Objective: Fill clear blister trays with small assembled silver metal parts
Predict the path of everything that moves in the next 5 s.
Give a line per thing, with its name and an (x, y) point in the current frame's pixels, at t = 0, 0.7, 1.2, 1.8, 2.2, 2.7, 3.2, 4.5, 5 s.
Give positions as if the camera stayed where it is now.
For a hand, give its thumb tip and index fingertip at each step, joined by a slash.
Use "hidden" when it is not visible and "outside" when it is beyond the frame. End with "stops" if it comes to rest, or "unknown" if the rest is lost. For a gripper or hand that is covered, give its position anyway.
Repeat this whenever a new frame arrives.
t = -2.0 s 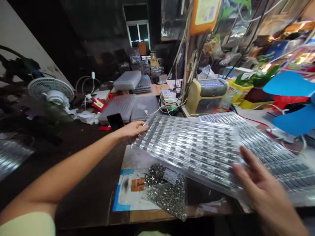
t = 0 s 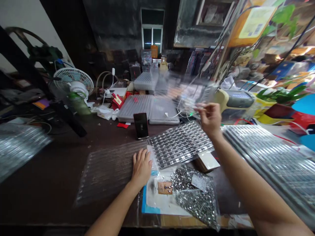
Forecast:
clear plastic tray cover: (185, 93) (165, 110) stops
small silver metal part: hidden hidden (156, 167) (155, 187) (156, 188) (166, 188) (166, 185) (174, 184) (174, 186)
left hand: (149, 160)/(151, 152) (149, 160)/(152, 152) (159, 166)/(160, 166) (152, 188)/(154, 187) (156, 189)/(158, 186) (164, 188)/(167, 185) (164, 185)/(166, 184) (171, 187)/(173, 186) (171, 189)/(173, 188)
right hand: (200, 110)/(202, 105) (171, 186)/(169, 185) (168, 179)/(168, 182) (165, 187)/(163, 186) (168, 191)/(170, 190) (173, 186)/(172, 188) (170, 187)/(168, 187) (177, 185)/(173, 184) (177, 185)/(174, 185)

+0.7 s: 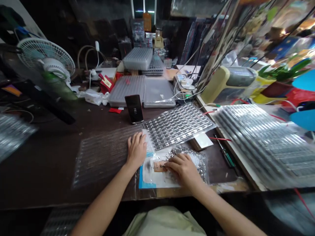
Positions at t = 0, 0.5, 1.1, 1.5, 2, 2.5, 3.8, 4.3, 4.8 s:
small silver metal part: hidden (152, 149) (151, 167) (153, 167) (162, 166) (162, 164) (170, 162) (169, 164) (141, 139)
left hand: (145, 143)/(148, 135) (155, 148)/(156, 148) (149, 167)/(151, 166) (152, 168)/(154, 166) (160, 166)/(163, 164) (160, 164)/(162, 163) (167, 166)/(169, 164) (166, 167)/(169, 166) (141, 140)/(142, 139)
right hand: (167, 164)/(165, 164) (164, 158)/(164, 161) (161, 165)/(159, 165) (164, 168)/(166, 168) (169, 164)/(168, 166) (165, 165)/(164, 165) (173, 163)/(169, 163) (173, 163)/(170, 163) (163, 165)/(161, 166)

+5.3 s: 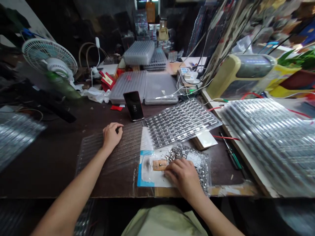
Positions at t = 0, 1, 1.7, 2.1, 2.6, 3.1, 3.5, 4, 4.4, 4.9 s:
small silver metal part: (130, 135) (115, 131) stops
small silver metal part: hidden (149, 120) (145, 150) (155, 164) (163, 162) (155, 159) (154, 159) (165, 162) (167, 161) (132, 128)
left hand: (122, 129)/(125, 127) (149, 120)/(149, 121) (145, 147)/(148, 146) (154, 164)/(159, 161) (159, 166)/(164, 162) (154, 160)/(156, 158) (154, 160)/(157, 158) (162, 163)/(164, 160) (165, 166)/(168, 164) (133, 131)/(135, 130)
right hand: (165, 170)/(166, 169) (172, 176)/(170, 178) (167, 165)/(165, 166) (168, 162)/(166, 163) (169, 162)/(166, 162) (160, 164)/(158, 163) (163, 159)/(161, 157) (170, 158)/(168, 158) (170, 159)/(167, 159) (159, 165)/(159, 165)

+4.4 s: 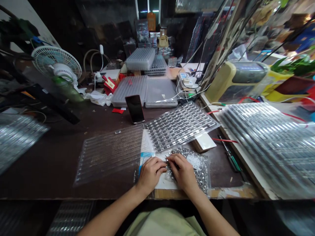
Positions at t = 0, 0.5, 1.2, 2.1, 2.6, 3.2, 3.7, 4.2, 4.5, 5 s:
small silver metal part: (167, 162) (133, 129) (120, 131) stops
small silver metal part: hidden hidden (148, 125) (161, 166) (162, 167) (154, 158) (167, 167) (151, 145) (125, 129) (124, 130)
left hand: (165, 167)/(168, 166) (134, 132)/(136, 132) (148, 123)/(149, 124) (159, 167)/(162, 164) (159, 166)/(161, 164) (155, 159)/(157, 158) (166, 168)/(168, 165) (150, 146)/(152, 145) (127, 128)/(129, 128) (148, 123)/(149, 124)
right hand: (170, 160)/(167, 160) (160, 166)/(159, 166) (173, 163)/(171, 161) (177, 164)/(174, 162) (167, 165)/(167, 166) (173, 163)/(172, 160) (180, 162)/(177, 162) (165, 165)/(164, 166) (160, 165)/(158, 165) (169, 163)/(165, 158)

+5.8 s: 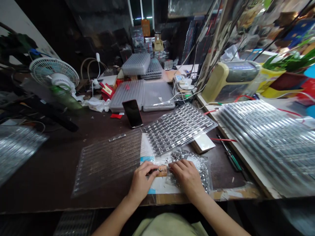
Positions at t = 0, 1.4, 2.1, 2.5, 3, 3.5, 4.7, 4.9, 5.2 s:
small silver metal part: (159, 170) (148, 165) (150, 164) (164, 167) (166, 170) (127, 131) (125, 134) stops
small silver metal part: hidden hidden hidden hidden hidden hidden (155, 167) (160, 170) (161, 171)
left hand: (157, 170)/(160, 168) (152, 165)/(154, 163) (152, 164)/(154, 163) (164, 167)/(166, 165) (166, 172)/(169, 170) (131, 131)/(133, 131) (155, 168)/(156, 164) (160, 171)/(163, 168) (161, 171)/(163, 168)
right hand: (171, 167)/(170, 167) (165, 167)/(162, 168) (163, 169)/(160, 165) (171, 169)/(171, 170) (175, 166)/(171, 166) (161, 169)/(162, 171) (169, 163)/(168, 165) (173, 165)/(169, 164) (170, 168)/(170, 169)

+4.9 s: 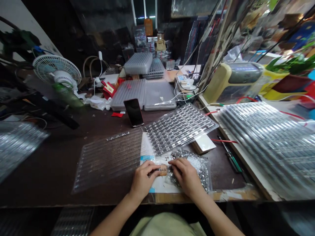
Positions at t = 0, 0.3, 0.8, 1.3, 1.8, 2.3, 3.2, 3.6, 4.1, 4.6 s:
small silver metal part: (159, 169) (161, 170) (154, 164) (155, 160) (167, 169) (162, 165) (128, 131) stops
small silver metal part: hidden hidden hidden hidden hidden hidden hidden hidden (143, 127) (159, 168)
left hand: (160, 170)/(163, 167) (161, 170)/(163, 168) (153, 164)/(155, 163) (155, 161)/(157, 161) (166, 170)/(169, 168) (159, 161)/(162, 159) (131, 130)/(131, 131) (132, 130)/(132, 130) (142, 128)/(143, 127) (157, 169)/(159, 167)
right hand: (173, 165)/(169, 164) (170, 168)/(170, 169) (160, 169)/(157, 168) (170, 170)/(169, 170) (175, 167)/(172, 167) (169, 167)/(168, 168) (168, 166)/(165, 165) (176, 164)/(172, 162) (169, 163)/(168, 163) (168, 164)/(168, 165)

